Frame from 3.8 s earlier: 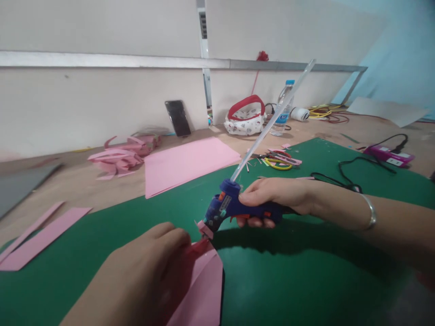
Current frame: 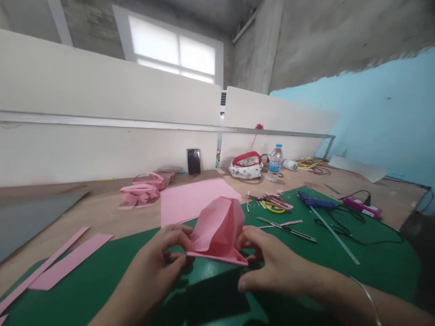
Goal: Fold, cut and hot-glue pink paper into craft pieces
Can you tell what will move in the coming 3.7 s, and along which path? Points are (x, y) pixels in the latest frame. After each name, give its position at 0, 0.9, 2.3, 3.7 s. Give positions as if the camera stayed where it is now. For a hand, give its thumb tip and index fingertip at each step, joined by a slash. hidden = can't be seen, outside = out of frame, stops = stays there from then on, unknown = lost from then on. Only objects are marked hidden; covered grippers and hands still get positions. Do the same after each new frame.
folded pink paper craft piece: (217, 234) (199, 228) (206, 245) (190, 231)
left hand: (196, 250)/(193, 259) (193, 234)/(190, 240) (202, 239)/(204, 243) (200, 253)/(197, 248)
right hand: (241, 290)/(240, 258) (218, 241)/(221, 236) (224, 248)/(219, 246) (223, 259)/(212, 220)

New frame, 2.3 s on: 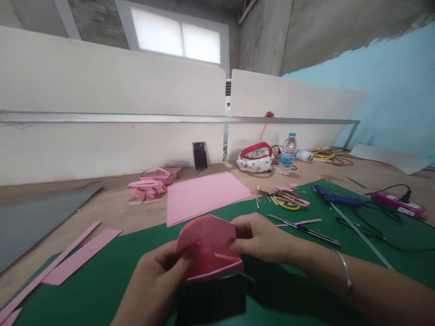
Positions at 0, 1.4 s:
folded pink paper craft piece: (209, 248) (192, 232)
left hand: (204, 242)/(208, 245) (203, 257)/(201, 249)
right hand: (230, 252)/(224, 249) (229, 265)/(215, 221)

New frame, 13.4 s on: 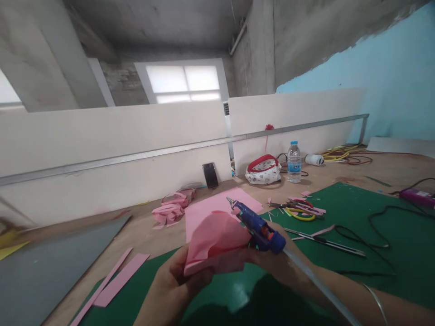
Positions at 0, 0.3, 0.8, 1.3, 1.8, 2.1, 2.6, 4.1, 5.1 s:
blue hot glue gun: hidden (276, 247) (258, 253) (242, 268) (258, 252) (252, 258) (256, 273) (260, 271) (260, 229)
folded pink paper craft piece: (216, 243) (206, 248) (212, 258) (219, 268) (215, 256) (214, 251) (219, 256) (214, 260) (222, 249)
left hand: (215, 267)/(214, 250) (208, 264)/(211, 244) (219, 265)/(221, 252) (227, 272)/(230, 260) (214, 259)/(216, 251) (202, 253)/(208, 246) (215, 265)/(215, 251) (212, 267)/(215, 253) (218, 273)/(220, 256)

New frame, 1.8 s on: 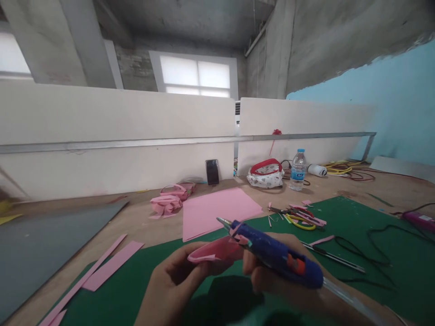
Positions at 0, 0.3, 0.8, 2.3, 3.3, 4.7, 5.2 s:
blue hot glue gun: (275, 254) (263, 259) (260, 276) (266, 274) (276, 230) (267, 229) (291, 194)
folded pink paper craft piece: (217, 253) (217, 248) (223, 253) (218, 257) (226, 247) stops
left hand: (217, 256)/(217, 249) (205, 248)/(210, 242) (219, 262)/(218, 248) (217, 264)/(218, 250) (221, 271)/(222, 254) (220, 256)/(222, 281) unknown
right hand: (249, 281)/(254, 281) (253, 287)/(264, 292) (251, 303)/(267, 292) (251, 301)/(271, 293) (253, 250)/(257, 252) (255, 252)/(263, 252) (278, 214)/(280, 209)

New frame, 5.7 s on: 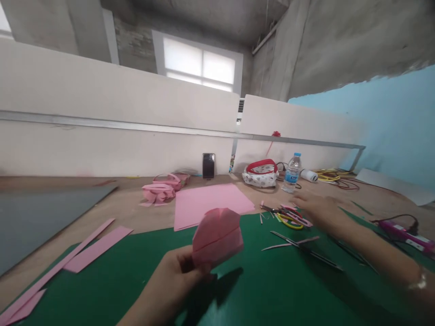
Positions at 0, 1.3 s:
right hand: (287, 218)/(274, 214) (225, 264)/(226, 281)

